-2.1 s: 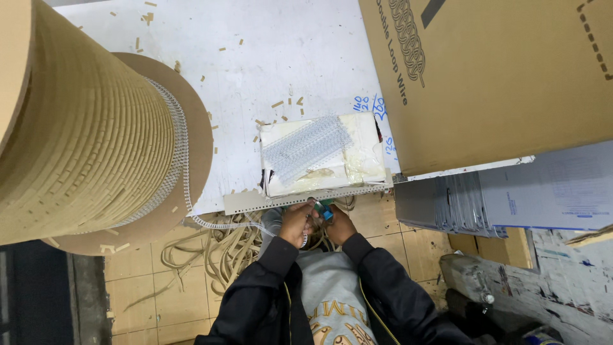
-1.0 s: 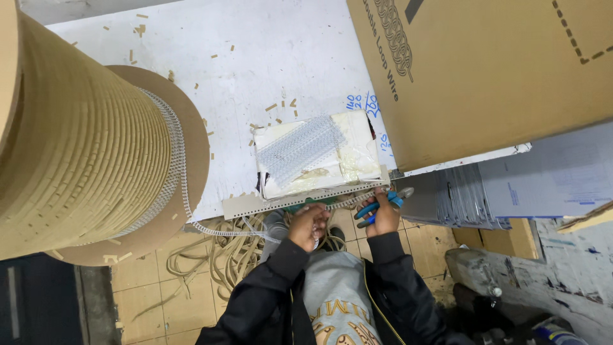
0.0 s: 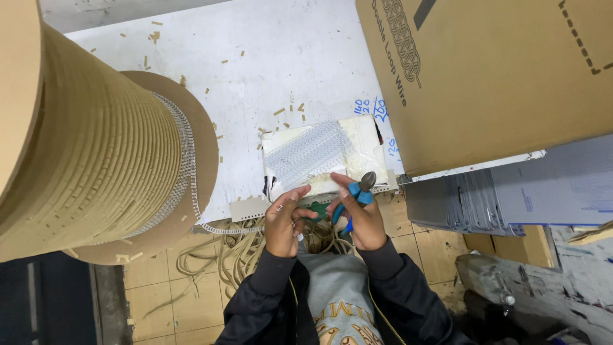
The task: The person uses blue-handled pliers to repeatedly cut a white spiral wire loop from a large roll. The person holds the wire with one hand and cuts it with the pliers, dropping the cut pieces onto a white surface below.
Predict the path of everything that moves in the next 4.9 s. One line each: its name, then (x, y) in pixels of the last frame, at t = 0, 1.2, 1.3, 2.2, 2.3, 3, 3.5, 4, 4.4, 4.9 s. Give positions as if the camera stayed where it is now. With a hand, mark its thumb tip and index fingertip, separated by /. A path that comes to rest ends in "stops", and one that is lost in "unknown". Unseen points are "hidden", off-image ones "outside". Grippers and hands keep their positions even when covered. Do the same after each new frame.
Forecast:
blue-handled cutting pliers: (357, 195) (393, 200) (382, 206) (327, 219) (326, 222) (387, 202) (379, 182) (363, 167) (349, 220) (389, 199)
long strand of white spiral wire: (244, 230) (271, 232) (268, 239) (265, 234) (267, 231) (268, 236) (259, 238) (247, 238) (266, 239) (264, 231)
cut length of white spiral wire: hidden hidden hidden hidden hidden (351, 198) (330, 188) (315, 158) hidden hidden
left hand: (293, 194)/(304, 188) (316, 206)/(318, 221) (317, 204)/(318, 220) (321, 202)/(322, 216) (321, 201)/(321, 212) (320, 205)/(324, 205) (296, 194)/(297, 190) (288, 188)/(290, 177) (331, 201)/(337, 214) (324, 223)/(320, 231)
right hand: (342, 189)/(334, 178) (379, 190)/(382, 195) (374, 196)/(372, 204) (321, 225)/(327, 231) (322, 228)/(327, 234) (375, 191)/(373, 195) (363, 177)/(361, 171) (346, 163)/(342, 158) (328, 228)/(330, 226) (373, 190)/(376, 193)

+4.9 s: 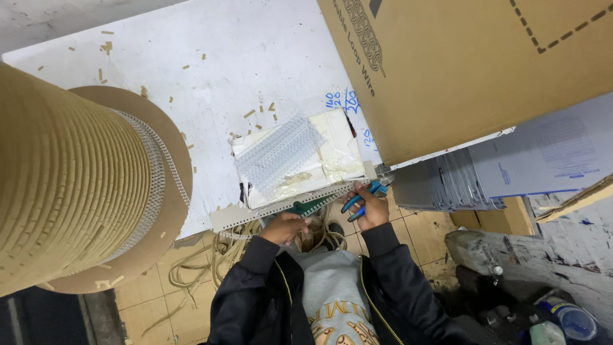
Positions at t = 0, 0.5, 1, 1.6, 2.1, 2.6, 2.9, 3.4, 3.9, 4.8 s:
blue-handled cutting pliers: (372, 191) (374, 191) (374, 190) (375, 190) (318, 216) (315, 215) (335, 214) (375, 192) (351, 176) (373, 191)
long strand of white spiral wire: (249, 237) (257, 223) (252, 233) (251, 230) (252, 226) (252, 230) (252, 228) (252, 227) (238, 230) (258, 223)
cut length of white spiral wire: hidden hidden hidden hidden hidden hidden (339, 192) (339, 195) (299, 175) hidden
left hand: (309, 222)/(306, 231) (307, 204)/(303, 214) (305, 203)/(304, 216) (301, 202)/(301, 218) (299, 207)/(304, 211) (306, 199)/(309, 215) (310, 201)/(311, 205) (310, 206)/(313, 204) (275, 199)/(271, 187) (322, 224)/(323, 230)
right hand: (355, 183)/(358, 186) (358, 184)/(361, 186) (363, 181)/(364, 184) (362, 180)/(363, 185) (314, 225)/(321, 210) (315, 219)/(320, 225) (324, 216)/(329, 227) (361, 183)/(360, 187) (335, 171)/(327, 168) (358, 188)/(359, 190)

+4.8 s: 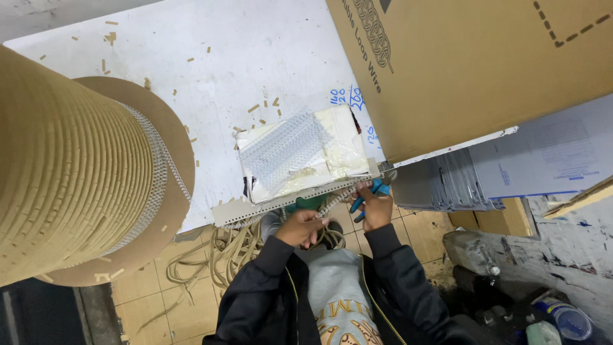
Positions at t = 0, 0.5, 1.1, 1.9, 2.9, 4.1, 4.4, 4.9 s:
blue-handled cutting pliers: (375, 189) (377, 190) (328, 212) (356, 202) (352, 186) (357, 178) (350, 122) (344, 109)
long strand of white spiral wire: (261, 219) (252, 228) (253, 221) (255, 226) (238, 229) (218, 242) (213, 238) (211, 244)
cut length of white spiral wire: hidden hidden hidden (338, 191) (295, 163) (300, 161) (302, 150) (299, 149)
left hand: (325, 221)/(325, 227) (299, 206)/(301, 221) (303, 204)/(312, 207) (310, 201)/(311, 202) (282, 200)/(292, 199) (274, 170)/(272, 169) stops
right hand: (360, 186)/(361, 187) (361, 181)/(366, 183) (323, 217)/(326, 208) (344, 195)/(344, 202) (334, 183)/(328, 181) (337, 175)/(332, 172) (332, 126)/(328, 120) (325, 123)/(325, 114)

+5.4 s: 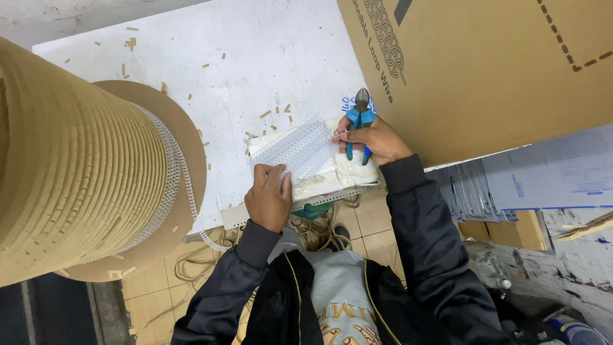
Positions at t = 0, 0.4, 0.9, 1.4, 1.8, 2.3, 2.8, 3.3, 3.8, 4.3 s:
blue-handled cutting pliers: (359, 120) (356, 126) (358, 126) (352, 132) (343, 154) (336, 167) (324, 165) (326, 189) (360, 208) (389, 194)
long strand of white spiral wire: (220, 247) (220, 241) (219, 247) (220, 242) (234, 233) (238, 234) (236, 237) (239, 239) (249, 236) (234, 254)
cut length of white spiral wire: (309, 156) (307, 158) (308, 159) (310, 159) (304, 172) (297, 167) (297, 167) hidden hidden hidden
left hand: (286, 174)/(282, 169) (279, 172)/(277, 169) (292, 174)/(286, 169) (290, 176)/(285, 173) (296, 209)/(297, 197) (296, 211)/(295, 197) (286, 208)/(287, 190) (298, 204)/(311, 211) (331, 214)/(334, 226) (305, 221)/(304, 231)
right hand: (338, 136)/(338, 129) (336, 144)/(334, 135) (336, 140)/(335, 132) (341, 144)/(339, 139) (350, 166)/(343, 156) (335, 176)/(333, 175) (315, 175)/(311, 175) (315, 200)/(310, 194) (343, 205)/(347, 206) (370, 188)/(377, 188)

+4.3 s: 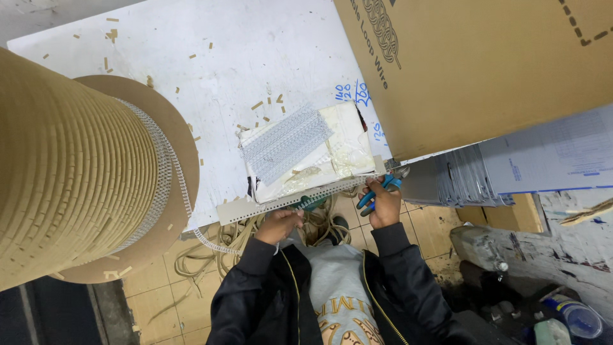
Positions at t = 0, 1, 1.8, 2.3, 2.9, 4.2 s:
blue-handled cutting pliers: (386, 185) (379, 187) (323, 210) (326, 216) (381, 190) (338, 215)
long strand of white spiral wire: (232, 251) (238, 243) (246, 248) (242, 251) (247, 242) (254, 234)
cut length of white spiral wire: hidden hidden hidden hidden (346, 187) (300, 161)
left hand: (302, 215)/(302, 225) (303, 198)/(308, 218) (309, 199)/(314, 207) (314, 196)/(318, 202) (317, 194)/(319, 195) (318, 192)/(333, 222)
right hand: (368, 179)/(374, 179) (367, 176)/(366, 182) (324, 218)/(324, 201) (320, 222)/(327, 226) (369, 178)/(365, 184) (315, 227)/(320, 227)

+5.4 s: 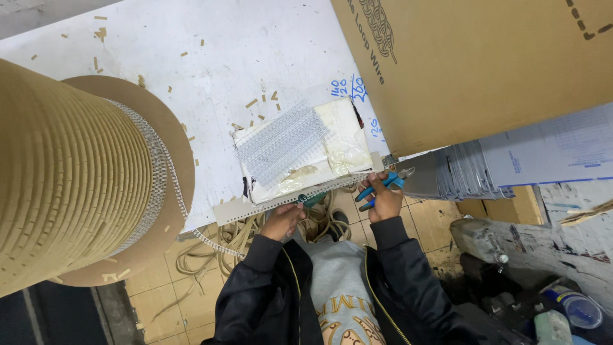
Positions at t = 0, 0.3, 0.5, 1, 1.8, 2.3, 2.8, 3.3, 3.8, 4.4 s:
blue-handled cutting pliers: (387, 182) (388, 180) (388, 181) (380, 189) (379, 199) (380, 197) (377, 185) (382, 182) (384, 180) (331, 209)
long strand of white spiral wire: (232, 252) (232, 252) (232, 254) (237, 256) (244, 252) (241, 253) (237, 251) (241, 249) (241, 245) (249, 244)
left hand: (300, 208)/(304, 218) (301, 201)/(300, 218) (299, 201)/(297, 222) (302, 201)/(311, 207) (323, 219)/(331, 216) (317, 217)/(324, 213) (306, 208)/(310, 217) (303, 197)/(309, 213) (302, 199)/(303, 217) (304, 201)/(309, 203)
right hand: (371, 173)/(376, 175) (370, 172)/(376, 174) (370, 172)/(376, 175) (367, 179)/(367, 186) (368, 188)/(364, 189) (371, 185)/(367, 186) (362, 175)/(364, 178) (369, 172)/(371, 174) (371, 170)/(373, 171) (326, 217)/(331, 203)

